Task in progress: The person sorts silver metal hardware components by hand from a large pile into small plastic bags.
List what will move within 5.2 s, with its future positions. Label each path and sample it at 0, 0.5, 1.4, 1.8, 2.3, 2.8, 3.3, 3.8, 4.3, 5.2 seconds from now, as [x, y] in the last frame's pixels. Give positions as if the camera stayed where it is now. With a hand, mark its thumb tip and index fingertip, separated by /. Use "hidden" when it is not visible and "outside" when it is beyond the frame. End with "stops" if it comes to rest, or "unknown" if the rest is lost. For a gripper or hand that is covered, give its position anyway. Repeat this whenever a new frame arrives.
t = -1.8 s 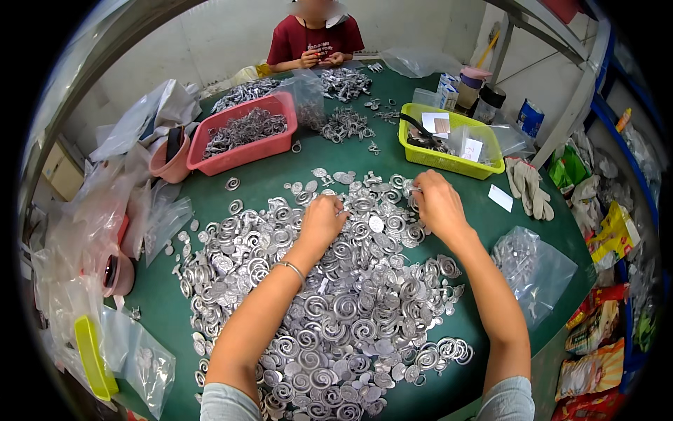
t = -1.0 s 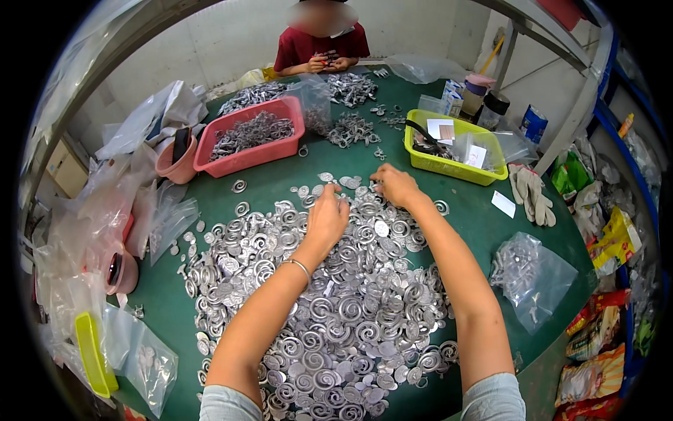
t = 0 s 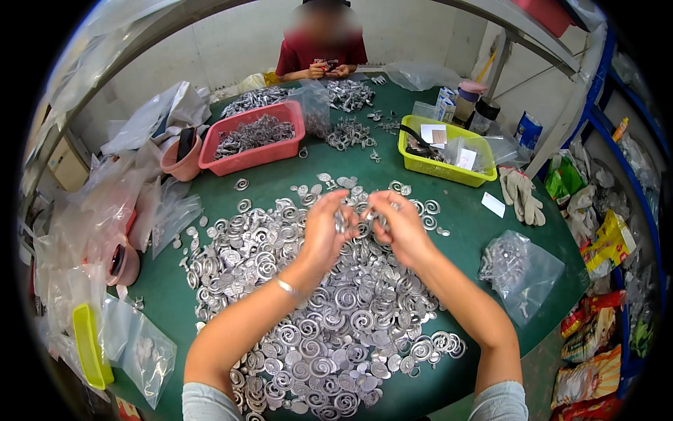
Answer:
handful of small silver metal pieces: [341, 221] [323, 362] [314, 362] [322, 364] [320, 366] [320, 366] [320, 371] [327, 402] [322, 369] [320, 367]
left hand: [339, 196]/[349, 195] [314, 328]/[344, 330] [303, 338]/[316, 347] [319, 347]/[324, 345] [323, 352]/[324, 345] [327, 353]/[325, 348] [325, 355]/[322, 351] [327, 386]/[329, 379] [322, 351]/[327, 346] [309, 351]/[326, 339]
right hand: [372, 197]/[371, 203] [330, 383]/[315, 346] [361, 345]/[363, 316] [359, 347]/[360, 314] [365, 340]/[379, 298] [370, 330]/[384, 290] [374, 329]/[384, 296] [370, 365]/[367, 352] [351, 303]/[362, 294] [352, 287]/[352, 284]

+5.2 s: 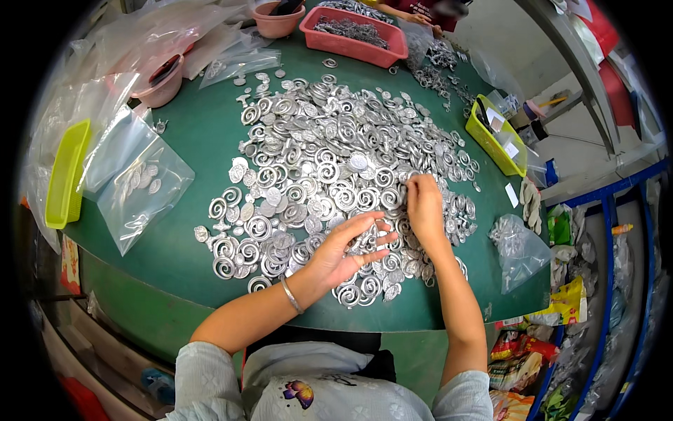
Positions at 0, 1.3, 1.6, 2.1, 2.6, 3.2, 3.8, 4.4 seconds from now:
handful of small silver metal pieces: [365, 241] [363, 228] [360, 222] [363, 232] [370, 239] [370, 239] [375, 240] [364, 234]
left hand: [367, 219]/[381, 216] [361, 211]/[371, 203] [355, 203]/[367, 196] [362, 214]/[372, 210] [376, 225]/[384, 215] [374, 223]/[384, 212] [376, 226]/[386, 213] [361, 212]/[377, 206]
right hand: [410, 185]/[410, 184] [388, 145]/[393, 142] [374, 190]/[374, 188] [381, 172]/[381, 154] [352, 148]/[358, 124] [376, 137]/[382, 130] [378, 126]/[386, 118] [382, 191]/[379, 176]

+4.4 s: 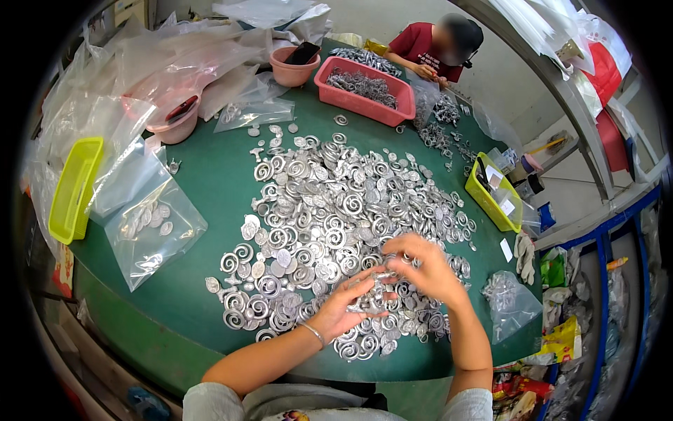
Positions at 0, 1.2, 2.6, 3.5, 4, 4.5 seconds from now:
left hand: [370, 279]/[385, 272] [378, 290]/[387, 288] [376, 286]/[386, 281] [380, 286]/[389, 280] stops
right hand: [391, 261]/[388, 247] [385, 195]/[393, 192] [388, 198]/[391, 189] [404, 221]/[406, 208] [445, 195]/[438, 189] [401, 206]/[409, 201]

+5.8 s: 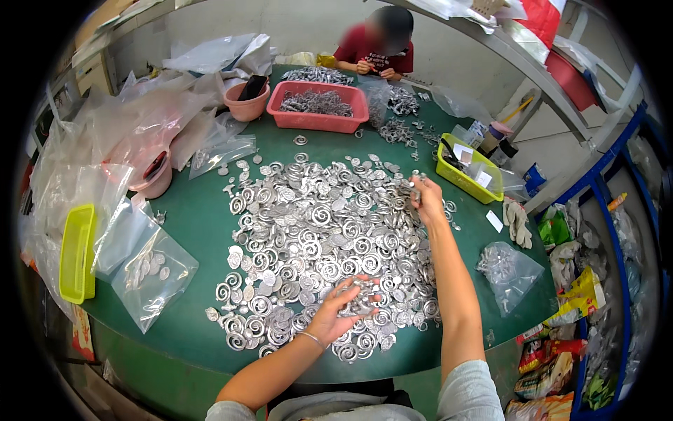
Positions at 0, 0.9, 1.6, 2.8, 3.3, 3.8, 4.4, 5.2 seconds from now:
handful of small silver metal pieces: [360, 301] [335, 286] [356, 291] [506, 276] hidden hidden hidden hidden
left hand: [356, 287]/[365, 278] [329, 271]/[342, 261] [354, 272]/[366, 259] [519, 269]/[520, 261] [441, 318]/[451, 311] [355, 300]/[368, 286] [340, 313]/[352, 299] [344, 317]/[351, 303]
right hand: [413, 180]/[412, 179] [501, 272]/[498, 278] [516, 288]/[528, 285] [530, 291]/[515, 298] [522, 301]/[538, 293] [389, 207]/[390, 203] [401, 198]/[401, 191] [396, 184]/[391, 180]

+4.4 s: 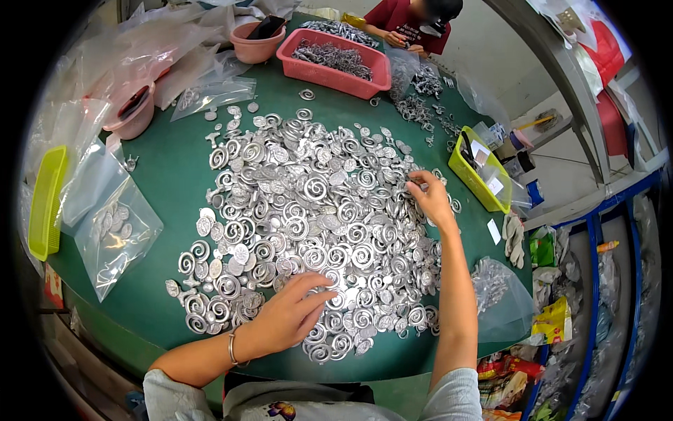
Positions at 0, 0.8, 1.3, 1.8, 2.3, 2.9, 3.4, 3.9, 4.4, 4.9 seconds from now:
handful of small silver metal pieces: hidden hidden hidden hidden hidden [394, 193] [305, 304] [306, 313] stops
left hand: [318, 309]/[334, 297] [321, 313]/[333, 300] [324, 315]/[334, 302] [324, 315]/[335, 302] [326, 313]/[335, 301] [326, 306]/[339, 289] [306, 272]/[324, 294] [310, 293]/[323, 309] [314, 296]/[328, 306] [315, 307]/[336, 307]
right hand: [408, 186]/[410, 178] [404, 168]/[400, 161] [413, 164]/[414, 161] [390, 166]/[399, 156] [393, 161]/[397, 156] [386, 187]/[387, 186] [347, 226]/[354, 197] [351, 289]/[350, 282] [323, 270]/[328, 247] [317, 219]/[326, 213]

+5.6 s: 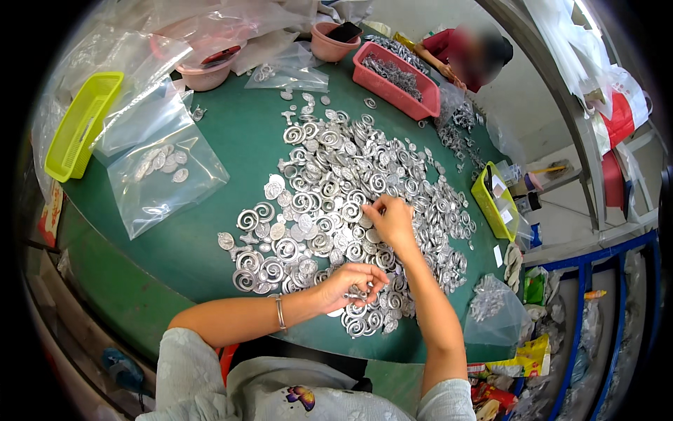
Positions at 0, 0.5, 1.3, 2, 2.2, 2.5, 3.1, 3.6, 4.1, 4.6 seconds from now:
handful of small silver metal pieces: [359, 293] [357, 292] [358, 288] [353, 281] [354, 280] [352, 280] [356, 273] [352, 276] [356, 272] [357, 273]
left hand: [366, 288]/[385, 284] [364, 290]/[385, 285] [375, 277]/[389, 271] [369, 263]/[379, 265] [366, 269]/[383, 261] [359, 278]/[383, 263] [362, 246]/[377, 249] [365, 257]/[381, 255] [366, 255]/[375, 262] [367, 252]/[378, 239]
right hand: [365, 209]/[372, 213] [344, 222]/[352, 199] [362, 212]/[372, 216] [374, 191]/[383, 174] [408, 187]/[411, 181] [364, 208]/[367, 196] [378, 229]/[374, 216] [362, 183]/[369, 176] [372, 193]/[369, 179] [393, 198]/[388, 189]

